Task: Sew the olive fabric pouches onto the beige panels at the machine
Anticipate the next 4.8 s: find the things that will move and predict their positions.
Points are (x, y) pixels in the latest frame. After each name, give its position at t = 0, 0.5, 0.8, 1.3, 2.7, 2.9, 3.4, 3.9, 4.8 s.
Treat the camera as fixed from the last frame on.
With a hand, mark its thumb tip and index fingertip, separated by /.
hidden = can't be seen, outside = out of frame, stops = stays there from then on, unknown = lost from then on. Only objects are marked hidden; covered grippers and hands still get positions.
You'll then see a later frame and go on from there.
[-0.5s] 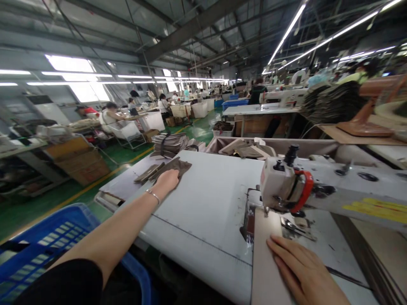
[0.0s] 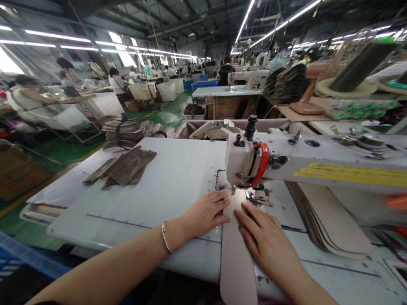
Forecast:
olive fabric zipper pouch: (126, 167) (126, 167) (126, 167) (125, 162) (185, 216) (186, 233) (215, 237) (217, 231) (219, 231)
rounded beige panel: (238, 250) (239, 250) (239, 244) (237, 227) (237, 244) (236, 245) (245, 255) stops
left hand: (233, 222)/(235, 202) (232, 220)/(235, 201) (228, 217)/(232, 199) (144, 169)/(140, 167) (206, 197)/(208, 189) (211, 195)/(210, 193) (231, 196)/(232, 196) (230, 192)/(230, 193) (232, 208)/(236, 203)
right hand: (244, 229)/(237, 213) (243, 227)/(236, 211) (244, 230)/(237, 212) (245, 231)/(237, 212) (243, 215)/(235, 205) (243, 216)/(235, 206) (243, 215)/(236, 197) (243, 215)/(237, 197) (245, 222)/(236, 206)

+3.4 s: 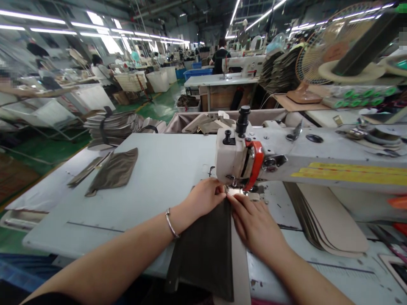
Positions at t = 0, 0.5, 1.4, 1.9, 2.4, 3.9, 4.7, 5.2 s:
olive fabric zipper pouch: (205, 246) (207, 239) (208, 240) (210, 235) (207, 236) (203, 242) (202, 238) (191, 238)
rounded beige panel: (239, 254) (240, 252) (240, 254) (240, 253) (239, 254) (240, 254) (238, 240) (225, 199)
left hand: (224, 195)/(225, 195) (223, 191)/(223, 192) (225, 208)/(229, 203) (218, 294)/(231, 279) (211, 299)/(227, 289) (226, 209)/(228, 199) (222, 209)/(227, 203) (217, 208)/(226, 204)
right hand: (236, 215)/(229, 196) (237, 216)/(230, 197) (239, 223)/(229, 206) (238, 222)/(229, 207) (238, 222)/(229, 207) (239, 225)/(231, 206) (243, 229)/(233, 208) unknown

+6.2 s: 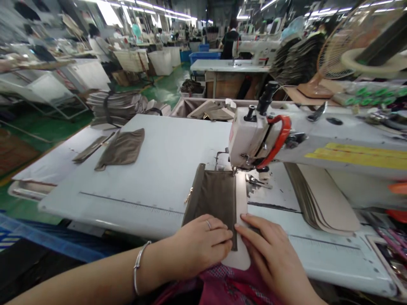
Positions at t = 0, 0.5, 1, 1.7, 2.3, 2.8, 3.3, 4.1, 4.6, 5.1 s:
olive fabric zipper pouch: (213, 203) (218, 199) (219, 183) (217, 165) (217, 153) (215, 152) (215, 151) (225, 119) stops
olive fabric zipper pouch: (122, 149) (122, 149) (122, 149) (122, 149) (122, 149) (122, 149) (122, 149) (122, 149) (122, 149) (148, 159)
rounded beige panel: (241, 213) (251, 205) (249, 188) (244, 175) (242, 171) (241, 171) (241, 172) (237, 105) stops
left hand: (228, 254)/(234, 247) (228, 252)/(236, 243) (228, 230)/(237, 226) (229, 201)/(234, 201) (230, 184)/(233, 182) (232, 179)/(234, 179) (232, 183)/(233, 182) unknown
right hand: (252, 242)/(238, 228) (254, 242)/(237, 226) (253, 236)/(238, 222) (245, 217)/(236, 203) (242, 197)/(236, 183) stops

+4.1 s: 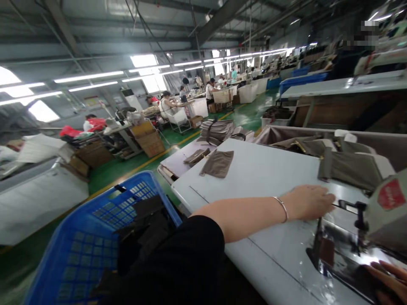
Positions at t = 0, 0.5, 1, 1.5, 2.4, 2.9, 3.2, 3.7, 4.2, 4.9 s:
olive fabric zipper pouch: (218, 164) (218, 164) (234, 176) (244, 208) (252, 209) (252, 209) (252, 209) (257, 227) (315, 294) (323, 290)

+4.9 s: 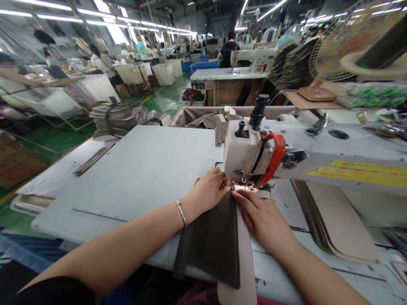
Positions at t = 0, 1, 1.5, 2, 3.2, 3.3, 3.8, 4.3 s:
olive fabric zipper pouch: (211, 237) (209, 239) (211, 233) (211, 219) (211, 184) (211, 183) (211, 168) (211, 164)
rounded beige panel: (245, 250) (245, 253) (245, 247) (243, 248) (241, 197) (240, 195) (239, 189) (240, 188)
left hand: (228, 187)/(228, 187) (229, 212)/(235, 199) (230, 208)/(235, 196) (232, 279)/(237, 252) (228, 225)/(236, 220) (228, 221)/(235, 216) (231, 202)/(232, 200) (228, 194)/(231, 192)
right hand: (242, 209)/(234, 194) (241, 222)/(234, 205) (243, 219)/(235, 202) (243, 223)/(235, 207) (243, 222)/(235, 206) (243, 223)/(235, 206) (241, 216)/(235, 199) (240, 209)/(236, 192)

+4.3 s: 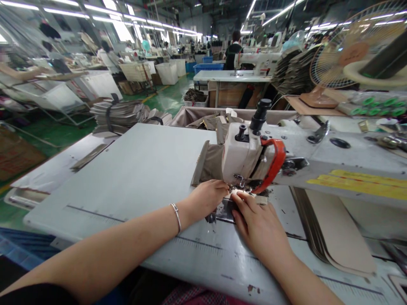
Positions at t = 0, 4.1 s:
left hand: (226, 197)/(229, 196) (227, 232)/(233, 212)
right hand: (237, 213)/(234, 195) (250, 260)/(246, 233)

